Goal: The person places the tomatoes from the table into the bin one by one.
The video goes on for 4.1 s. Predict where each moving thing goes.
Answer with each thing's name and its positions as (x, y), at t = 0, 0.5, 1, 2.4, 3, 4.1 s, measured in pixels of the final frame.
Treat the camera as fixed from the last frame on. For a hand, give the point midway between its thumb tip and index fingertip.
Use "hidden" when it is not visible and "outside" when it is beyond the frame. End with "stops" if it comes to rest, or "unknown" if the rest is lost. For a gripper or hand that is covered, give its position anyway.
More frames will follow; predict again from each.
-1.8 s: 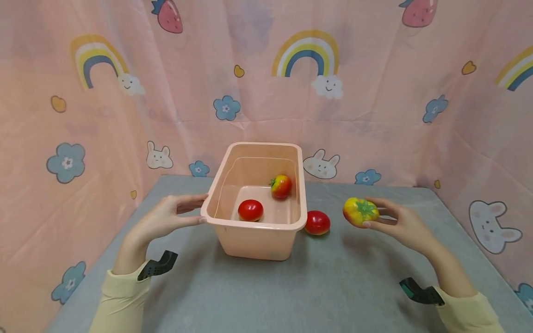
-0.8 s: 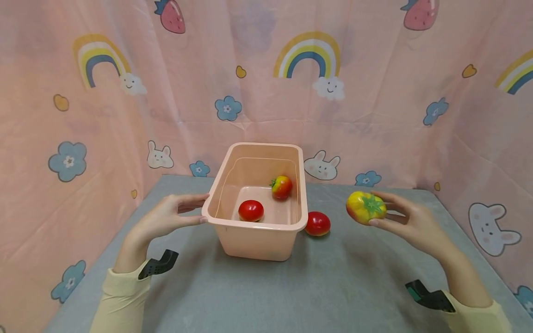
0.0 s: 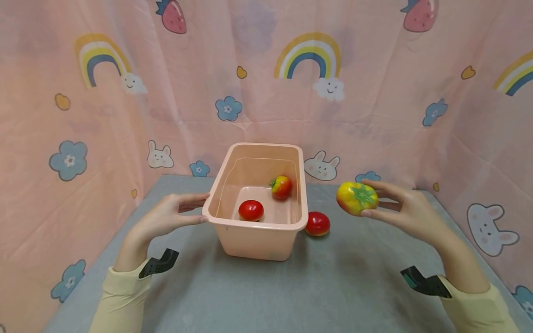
red and yellow tomato: (357, 199) (342, 190) (321, 185) (274, 202) stops
right hand: (368, 198) (352, 188) (333, 184) (307, 176) (324, 181) (339, 201)

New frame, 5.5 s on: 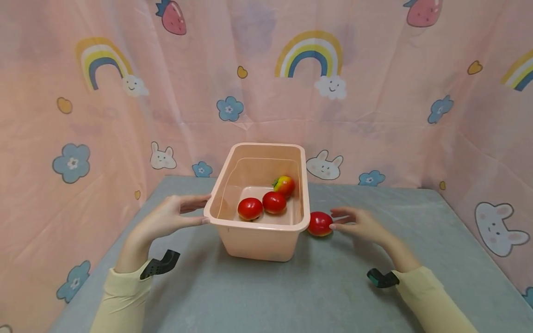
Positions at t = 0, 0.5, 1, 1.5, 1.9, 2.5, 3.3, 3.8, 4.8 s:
red and yellow tomato: (320, 224) (320, 224) (320, 223) (320, 223) (321, 223) (328, 221) (340, 217) (344, 214) (345, 204)
right hand: (337, 219) (331, 218) (329, 220) (329, 220) (330, 219) (339, 218) (351, 214) (355, 211) (356, 201)

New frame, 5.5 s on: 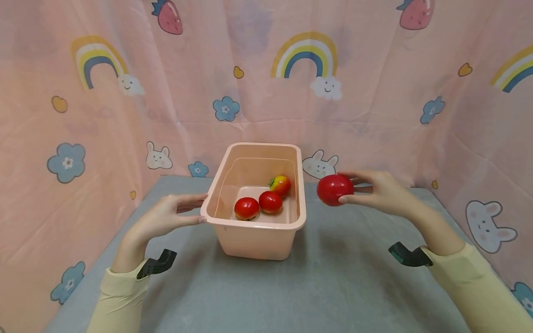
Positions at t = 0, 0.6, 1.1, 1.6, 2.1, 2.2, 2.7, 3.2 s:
red and yellow tomato: (335, 190) (327, 182) (316, 174) (302, 167) (284, 164) (280, 169) (277, 216) (277, 216)
right hand: (346, 188) (338, 180) (327, 172) (311, 165) (295, 162) (290, 162) (303, 164) (327, 174)

